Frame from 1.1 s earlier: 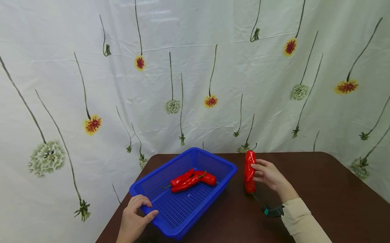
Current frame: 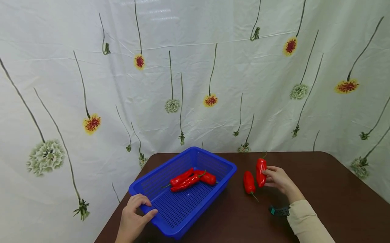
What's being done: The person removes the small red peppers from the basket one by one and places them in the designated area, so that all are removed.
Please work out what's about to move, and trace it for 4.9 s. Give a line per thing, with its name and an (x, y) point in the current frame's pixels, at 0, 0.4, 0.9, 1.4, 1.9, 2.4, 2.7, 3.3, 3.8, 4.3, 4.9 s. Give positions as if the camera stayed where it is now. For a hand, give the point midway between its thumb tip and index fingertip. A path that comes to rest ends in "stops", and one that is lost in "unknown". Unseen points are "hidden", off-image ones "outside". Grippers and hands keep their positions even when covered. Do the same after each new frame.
red chili pepper: (261, 172) (262, 177) (261, 179) (261, 179) (261, 180) stops
right hand: (255, 169) (255, 174) (256, 176) (255, 177) (253, 177) (253, 177) (254, 177) (261, 172) (254, 165) (232, 163) (209, 160)

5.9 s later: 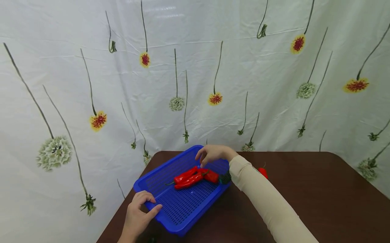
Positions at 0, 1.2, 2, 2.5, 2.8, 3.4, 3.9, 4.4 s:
curved red chili pepper: (190, 182) (190, 182) (189, 183) (189, 184) (189, 185) (186, 188) (181, 185) (178, 178)
right hand: (190, 164) (186, 172) (186, 177) (186, 181) (188, 184) (185, 186) (181, 184) (177, 178)

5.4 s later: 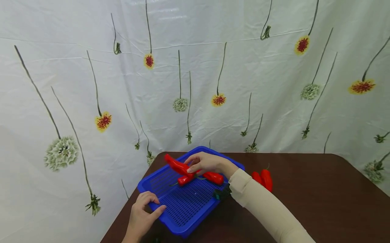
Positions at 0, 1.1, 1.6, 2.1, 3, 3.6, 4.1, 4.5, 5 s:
curved red chili pepper: (180, 167) (195, 165) (208, 163) (216, 159) (238, 153) (252, 153) (260, 156) (267, 159) (272, 163)
right hand: (178, 168) (193, 168) (206, 166) (213, 164) (233, 157) (245, 157) (253, 159) (260, 162) (265, 167)

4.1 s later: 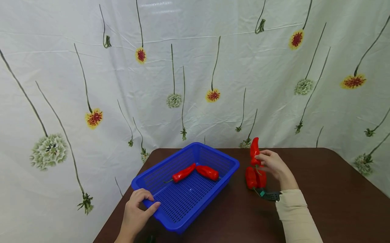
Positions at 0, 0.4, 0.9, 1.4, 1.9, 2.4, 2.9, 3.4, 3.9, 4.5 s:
curved red chili pepper: (255, 151) (261, 154) (266, 158) (270, 163) (273, 166) (273, 171) (275, 172) (273, 173) stops
right hand: (247, 154) (254, 158) (259, 163) (263, 166) (267, 169) (267, 172) stops

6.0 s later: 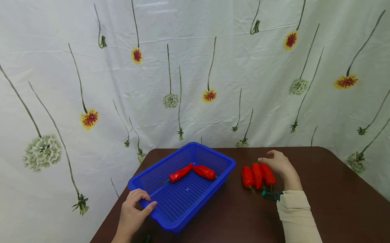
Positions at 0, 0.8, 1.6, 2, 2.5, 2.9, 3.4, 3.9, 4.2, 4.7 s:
right hand: (255, 157) (226, 152) (203, 154) (199, 159) (197, 162) (193, 162) (193, 163) (194, 164) (195, 168) (196, 174)

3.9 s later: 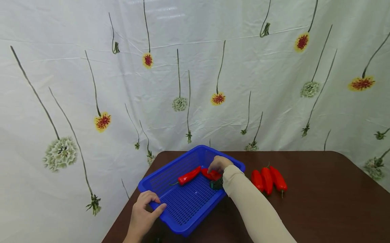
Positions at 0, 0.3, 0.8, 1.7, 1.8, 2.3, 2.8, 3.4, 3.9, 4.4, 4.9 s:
plump red chili pepper: (211, 175) (211, 175) (210, 175) (207, 175) (207, 174) (204, 173) (201, 170) (197, 164) (196, 161) (199, 161) (207, 162)
right hand: (203, 166) (203, 171) (204, 177) (201, 174) (200, 174) (197, 173) (193, 168) (189, 163) (189, 160) (192, 160) (201, 161)

